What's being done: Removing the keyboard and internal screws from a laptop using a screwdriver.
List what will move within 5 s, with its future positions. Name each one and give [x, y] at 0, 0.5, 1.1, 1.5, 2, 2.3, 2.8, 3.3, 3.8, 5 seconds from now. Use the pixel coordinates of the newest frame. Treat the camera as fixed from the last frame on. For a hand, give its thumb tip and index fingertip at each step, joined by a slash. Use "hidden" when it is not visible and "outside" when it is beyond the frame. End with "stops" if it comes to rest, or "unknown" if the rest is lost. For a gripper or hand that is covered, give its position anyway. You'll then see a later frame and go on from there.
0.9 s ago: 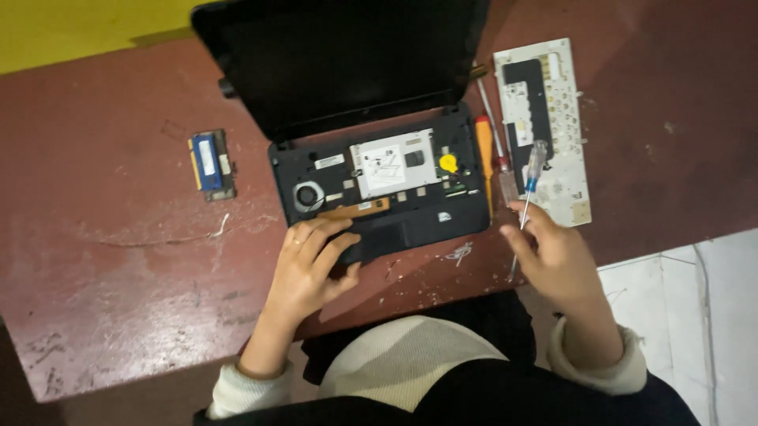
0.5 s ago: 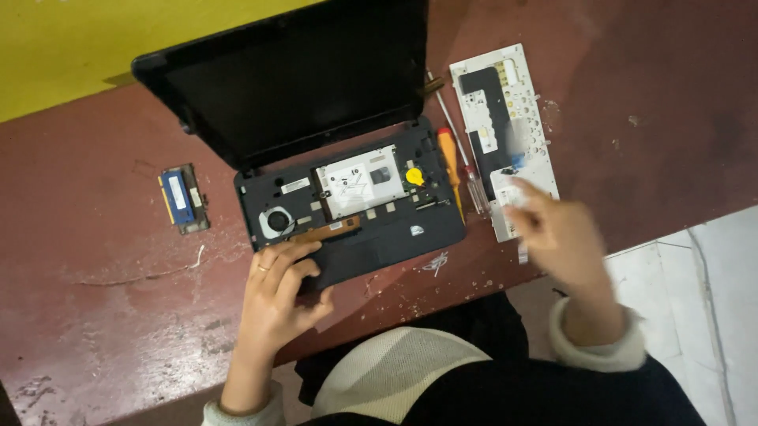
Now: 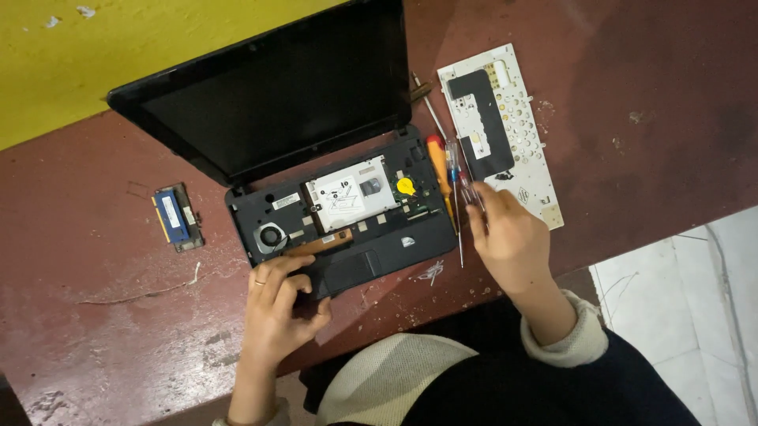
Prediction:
long screwdriver with clear red handle: [456, 154] [498, 167] [506, 4] [429, 56] [420, 61] stops
black laptop top cover with touchpad: [353, 238] [353, 238] [353, 238] [353, 238] [353, 238] [353, 238] [348, 229] [356, 225] [370, 215] [350, 219]
left hand: [326, 296]/[306, 289] [328, 295]/[311, 289] [327, 289]/[311, 286] [329, 287]/[313, 277] [332, 284]/[314, 275] [330, 287]/[305, 286] [321, 298]/[290, 299] [322, 297]/[298, 294] [330, 314]/[287, 306] [261, 281]/[245, 266]
right hand: [470, 207]/[473, 185] [532, 200]/[543, 194] outside/[554, 5] [464, 52]/[453, 37] [474, 82]/[468, 61] [415, 274]/[399, 227] [402, 273]/[386, 212] [409, 274]/[386, 210] [440, 289]/[487, 177] [335, 273]/[316, 244]

